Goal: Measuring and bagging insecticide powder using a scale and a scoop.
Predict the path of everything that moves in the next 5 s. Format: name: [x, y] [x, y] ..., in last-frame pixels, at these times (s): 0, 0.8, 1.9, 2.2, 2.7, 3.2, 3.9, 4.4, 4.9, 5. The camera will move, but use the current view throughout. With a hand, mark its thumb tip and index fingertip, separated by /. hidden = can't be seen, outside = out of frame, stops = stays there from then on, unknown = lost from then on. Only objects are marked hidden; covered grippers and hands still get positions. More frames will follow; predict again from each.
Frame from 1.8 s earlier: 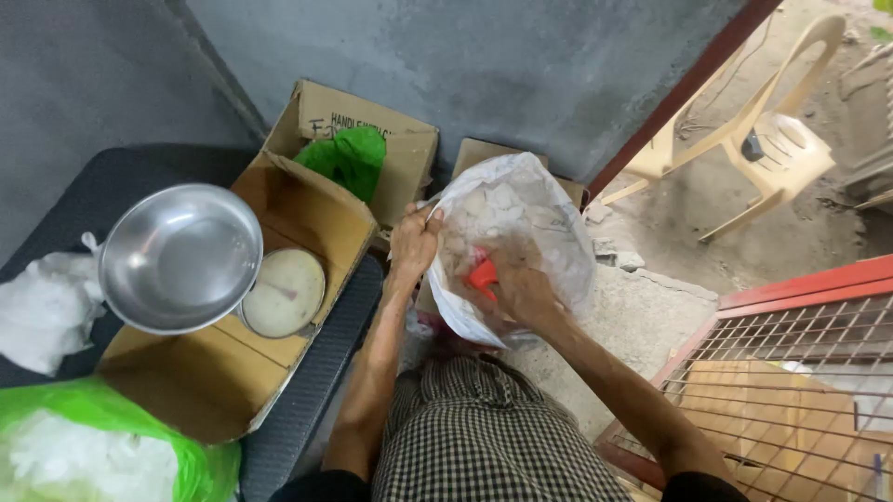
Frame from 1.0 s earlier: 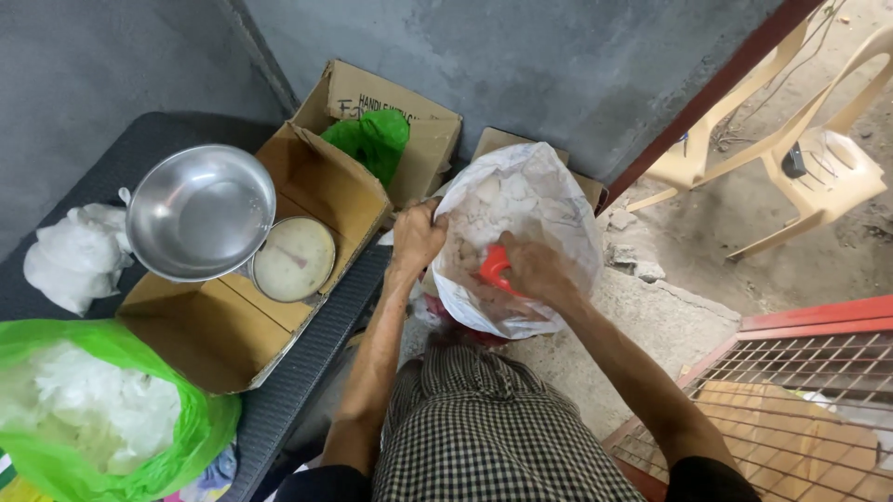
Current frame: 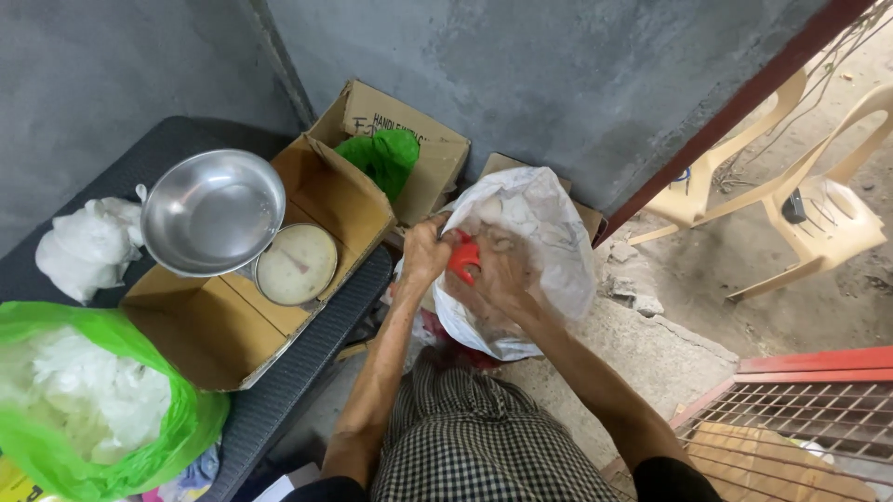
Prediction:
red plastic scoop: [465, 257] [489, 244] [451, 265] [351, 216] [200, 201] [206, 205] [173, 192] [201, 184] [168, 180] [196, 190]
clear plastic bag: hidden [457, 217] [391, 240] [268, 216] [128, 216] [187, 209] [179, 206] [184, 204] stops
white woven sack of powder: [516, 259] [509, 242] [509, 254] stops
left hand: [456, 234]/[453, 212] [444, 206]/[443, 187] [379, 198]/[386, 216] [231, 185]/[248, 181] [94, 206]/[126, 208] [170, 187]/[184, 189] [131, 172]/[159, 172] [136, 169]/[164, 174] [146, 170]/[171, 176] [146, 170]/[170, 171]
right hand: [470, 267]/[476, 242] [494, 253]/[512, 225] [468, 271]/[471, 230] [375, 223]/[377, 173] [207, 202]/[205, 153] [217, 213]/[203, 171] [189, 198]/[163, 172] [220, 198]/[190, 169] [185, 189]/[159, 155] [216, 198]/[191, 167]

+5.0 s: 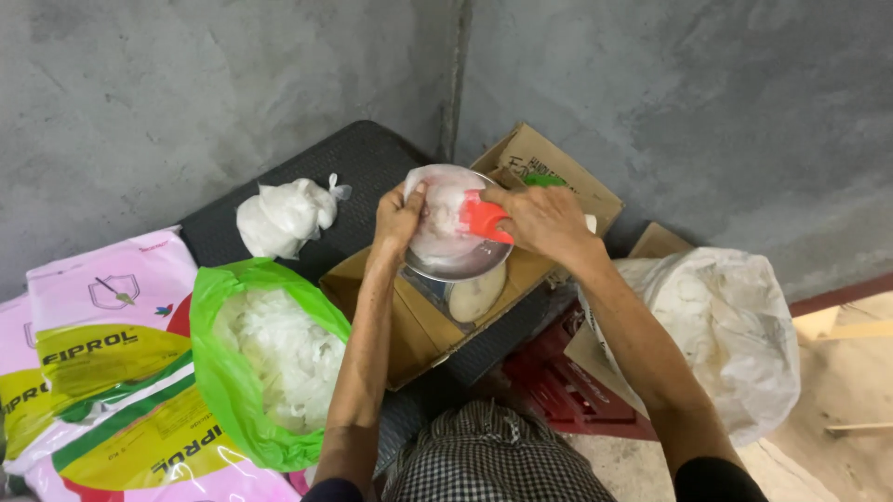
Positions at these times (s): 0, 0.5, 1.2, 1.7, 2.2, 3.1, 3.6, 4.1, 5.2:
red plastic scoop: [484, 218] [627, 247] [678, 335] [648, 310] [639, 319] [631, 339] [640, 330] [663, 329] [696, 395]
white woven sack of powder: [698, 343] [698, 343] [698, 343] [701, 349] [704, 349] [714, 353] [718, 355] [716, 355] [695, 338]
left hand: [423, 185]/[434, 189] [464, 194]/[433, 167] [642, 321]/[627, 282] [642, 322]/[628, 294] [636, 313]/[638, 287] [639, 320]/[641, 296] [633, 322]/[640, 297] [629, 314]/[624, 294] [622, 351]/[617, 345]
right hand: [500, 230]/[487, 197] [649, 267]/[674, 225] [688, 358]/[709, 339] [653, 326]/[673, 313] [644, 337]/[665, 302] [646, 354]/[644, 329] [643, 347]/[659, 333] [673, 345]/[694, 330] [701, 432]/[730, 427]

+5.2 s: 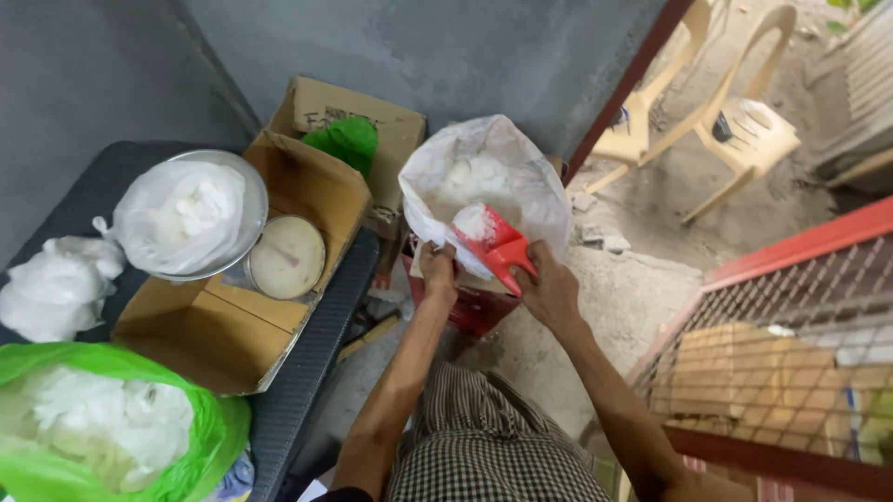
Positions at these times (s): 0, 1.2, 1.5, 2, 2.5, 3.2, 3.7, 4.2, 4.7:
red plastic scoop: [495, 244] [537, 231] [528, 221] [535, 240] [554, 203] [450, 175] [312, 211] [178, 235] [173, 212]
clear plastic bag: [181, 216] [181, 216] [181, 216] [181, 216] [181, 216] [181, 216] [181, 216] [178, 242] [184, 245]
left hand: [451, 241]/[447, 238] [482, 210]/[487, 215] [501, 263]/[503, 267] [499, 255]/[501, 258] [465, 214]/[468, 215] [472, 284]/[455, 283] [243, 294]/[244, 293] [134, 262]/[133, 264] [103, 249]/[111, 249]
right hand: [511, 272]/[529, 255] [552, 244]/[570, 228] [539, 236]/[558, 220] [550, 254]/[567, 241] [574, 218]/[591, 210] [475, 167]/[486, 153] [337, 198]/[339, 164] [193, 222]/[181, 189] [181, 205]/[157, 187]

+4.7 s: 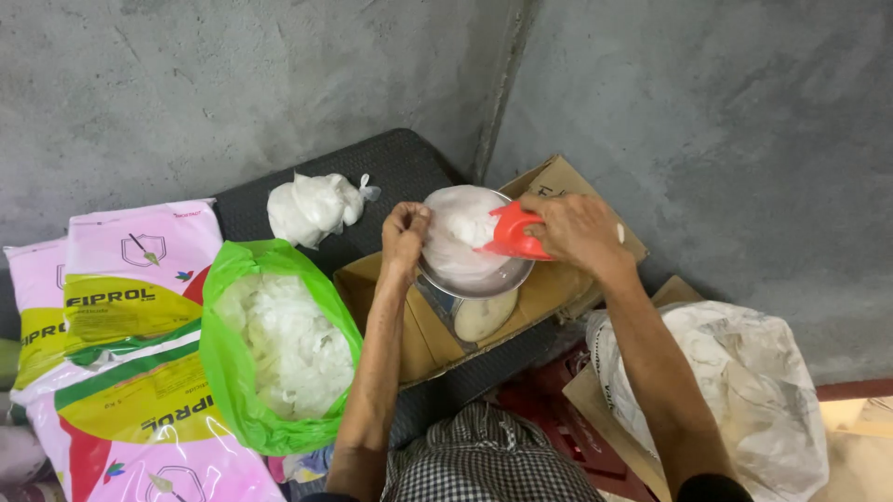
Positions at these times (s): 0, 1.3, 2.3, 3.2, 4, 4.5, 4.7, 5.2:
red plastic scoop: [516, 230] [543, 219] [719, 376] [693, 361] [706, 362] [676, 367] [685, 373] [706, 382]
clear plastic bag: [462, 237] [479, 235] [488, 230] stops
white woven sack of powder: [712, 402] [712, 402] [712, 402] [713, 382] [707, 377] [706, 372] stops
left hand: [427, 209]/[428, 211] [450, 219]/[436, 200] [718, 404]/[747, 368] [646, 348]/[642, 314] [638, 362]/[632, 326] [637, 366]/[611, 326] [635, 366]/[600, 332] [629, 392]/[618, 357]
right hand: [528, 230]/[521, 206] [574, 231]/[589, 216] [741, 386]/[735, 365] [708, 373]/[706, 360] [719, 387]/[717, 374] [703, 388]/[696, 369] [709, 371]/[694, 371] [738, 384]/[741, 367]

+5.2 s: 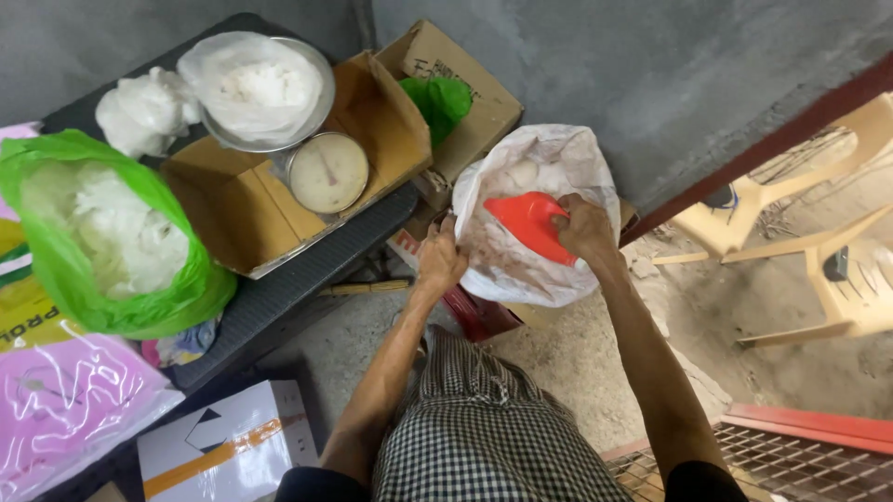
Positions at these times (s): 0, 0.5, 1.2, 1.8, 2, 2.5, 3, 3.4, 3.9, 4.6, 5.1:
red plastic scoop: [533, 223] [512, 245] [530, 220] [547, 213] [557, 205] [474, 144] [312, 100] [303, 81] [299, 66] [553, 213] [527, 242]
clear plastic bag: [253, 86] [253, 86] [253, 86] [253, 86] [253, 86] [253, 86] [254, 106] [245, 97] [247, 92] stops
left hand: [464, 246]/[451, 216] [463, 234]/[451, 209] [468, 237]/[454, 211] [491, 238]/[496, 213] [490, 235]/[497, 211] [299, 160]/[276, 137] [207, 90]/[201, 90] [188, 77]/[197, 73] [191, 79]/[181, 66] [438, 157]/[436, 156] [508, 194]/[510, 185]
right hand: [557, 217]/[561, 202] [520, 246]/[535, 247] [542, 227]/[554, 212] [561, 229]/[573, 214] [572, 222]/[588, 206] [483, 145]/[500, 123] [284, 81]/[279, 52] [250, 61]/[247, 39] [254, 34]/[249, 31] [554, 186]/[568, 162] [520, 186]/[517, 148]

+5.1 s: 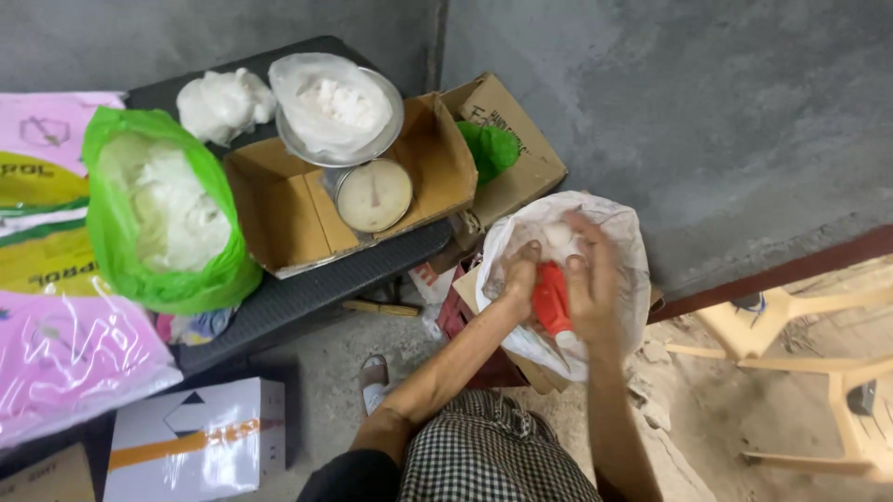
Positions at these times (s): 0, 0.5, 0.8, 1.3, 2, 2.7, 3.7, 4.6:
clear plastic bag: [332, 103] [332, 103] [332, 103] [332, 103] [332, 103] [323, 95] [299, 19] [308, 20]
left hand: [545, 252]/[547, 243] [572, 246]/[573, 218] [568, 259]/[560, 237] [537, 256]/[534, 230] [267, 125]/[275, 120] [287, 108]/[272, 87] outside outside
right hand: [570, 255]/[574, 219] [569, 248]/[555, 243] [680, 225]/[669, 194] [551, 255]/[559, 236] [389, 97]/[395, 85] [351, 73]/[359, 71] outside [332, 114]/[342, 59]

